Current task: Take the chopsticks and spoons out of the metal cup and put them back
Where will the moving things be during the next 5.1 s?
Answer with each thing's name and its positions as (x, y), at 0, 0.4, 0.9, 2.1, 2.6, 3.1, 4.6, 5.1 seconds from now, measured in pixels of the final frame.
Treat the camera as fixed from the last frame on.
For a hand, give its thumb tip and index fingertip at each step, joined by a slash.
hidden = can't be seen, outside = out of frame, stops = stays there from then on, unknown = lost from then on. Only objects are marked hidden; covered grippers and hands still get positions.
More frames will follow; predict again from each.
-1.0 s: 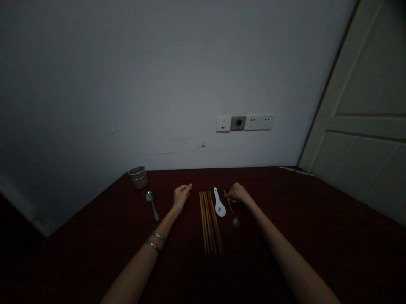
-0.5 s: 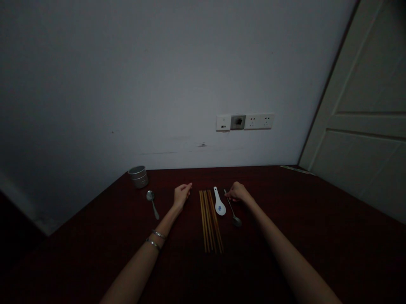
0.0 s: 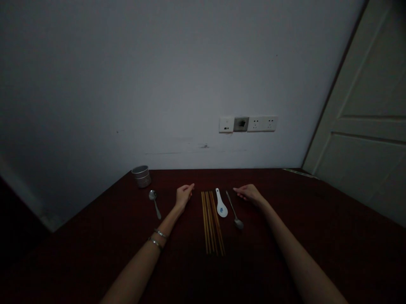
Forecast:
wide-handled metal spoon: (155, 203) (155, 203) (155, 203) (154, 204) (162, 188) (182, 182) (230, 195) (234, 189)
left hand: (194, 184)/(193, 190) (190, 179)/(190, 185) (158, 189)/(154, 196) (159, 202)/(152, 203) (165, 187)/(161, 193) (184, 181)/(184, 188) (234, 185)/(234, 190) (220, 176)/(222, 181)
right hand: (232, 189)/(238, 194) (239, 187)/(240, 191) (238, 188)/(241, 192) (238, 189)/(240, 192) (229, 184)/(232, 188) (179, 204)/(183, 208) (228, 169)/(230, 174) (235, 168)/(234, 169)

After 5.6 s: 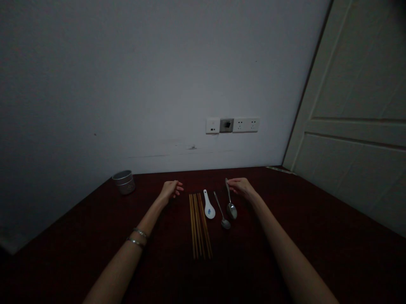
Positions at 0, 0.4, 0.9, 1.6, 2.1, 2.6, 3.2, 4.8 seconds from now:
wide-handled metal spoon: (230, 200) (230, 205) (228, 208) stops
left hand: (179, 181)/(182, 185) (175, 186)/(178, 190) (175, 189)/(178, 192) (175, 190)/(178, 193) (175, 190)/(178, 193) (174, 190)/(178, 193) (169, 180)/(171, 181) (131, 179)/(115, 176)
right hand: (226, 182)/(227, 183) (225, 188)/(226, 189) (222, 192)/(225, 193) (222, 194)/(225, 197) (222, 194)/(225, 197) (225, 189)/(228, 193) (244, 189)/(248, 186) (243, 189)/(247, 190)

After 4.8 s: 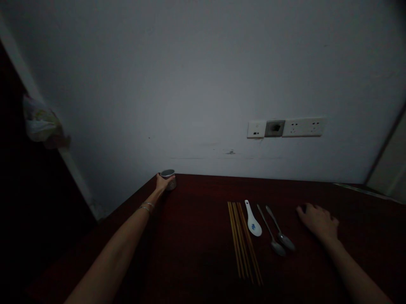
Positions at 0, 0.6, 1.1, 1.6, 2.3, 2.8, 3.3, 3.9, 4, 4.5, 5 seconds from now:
metal cup: (169, 179) (172, 177) (214, 169) (248, 181) (254, 187) stops
left hand: (174, 176)/(162, 173) (177, 173)/(168, 171) (217, 167)/(209, 161) (252, 181)/(242, 172) (256, 188)/(245, 177) (255, 189)/(243, 177) (230, 180)/(229, 179) (223, 196)/(223, 200) (225, 200)/(223, 203) (233, 206)/(227, 209) (234, 207)/(227, 209)

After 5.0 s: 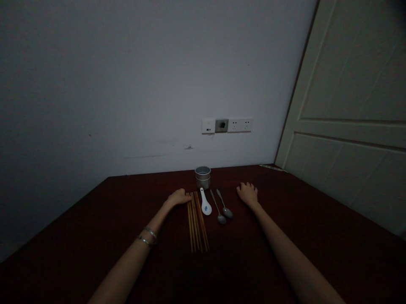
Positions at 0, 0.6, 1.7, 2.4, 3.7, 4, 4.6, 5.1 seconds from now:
pair of wooden chopsticks: (191, 221) (191, 222) (184, 205) (198, 197) (201, 185) stops
left hand: (191, 198)/(186, 201) (192, 198)/(187, 199) (189, 171)/(186, 176) (202, 169)/(201, 166) (209, 172)/(210, 168) stops
right hand: (239, 187)/(241, 186) (239, 187)/(241, 186) (189, 195)/(184, 188) (197, 186)/(193, 189) (211, 166)/(201, 151) (212, 164)/(202, 152) (214, 163)/(202, 151) (216, 163)/(204, 155)

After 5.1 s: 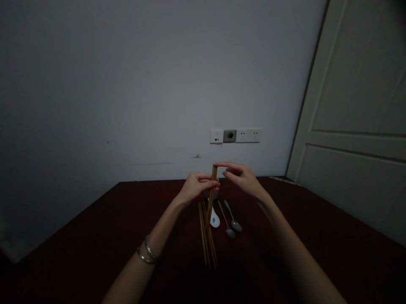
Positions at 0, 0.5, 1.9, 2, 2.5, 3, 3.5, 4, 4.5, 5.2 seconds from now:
pair of wooden chopsticks: (211, 198) (213, 197) (215, 199) (215, 199) (215, 199) (215, 199) (215, 199) (215, 200) (213, 199) (214, 161)
left hand: (218, 184)/(220, 182) (218, 184)/(218, 182) (220, 186)/(221, 185) (220, 186)/(221, 186) (220, 187)/(221, 186) (219, 188)/(221, 186) (220, 188)/(222, 186) (220, 189)/(221, 190) (219, 187)/(220, 188) (195, 185)/(199, 188)
right hand: (226, 174)/(214, 166) (221, 175)/(211, 168) (214, 177)/(210, 170) (214, 177)/(210, 170) (215, 176)/(211, 170) (217, 178)/(212, 164) (222, 179)/(213, 170) (215, 179)/(214, 181) (212, 175)/(213, 180) (209, 139)/(210, 141)

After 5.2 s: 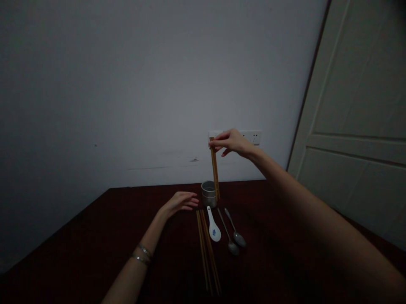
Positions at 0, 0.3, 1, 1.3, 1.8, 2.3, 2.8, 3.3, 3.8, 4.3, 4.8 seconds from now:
pair of wooden chopsticks: (215, 169) (213, 154) (210, 172) (208, 176) stops
left hand: (193, 194)/(197, 196) (189, 195)/(191, 197) (184, 197)/(187, 197) stops
right hand: (210, 144)/(210, 146) (209, 132)/(211, 133) (207, 154)/(209, 156) (205, 160)/(207, 162) (204, 164)/(206, 166) (203, 164)/(205, 165) (203, 164)/(204, 165) (203, 165)/(204, 165) (203, 167)/(205, 166) (207, 167)/(208, 164) (242, 202)/(241, 196)

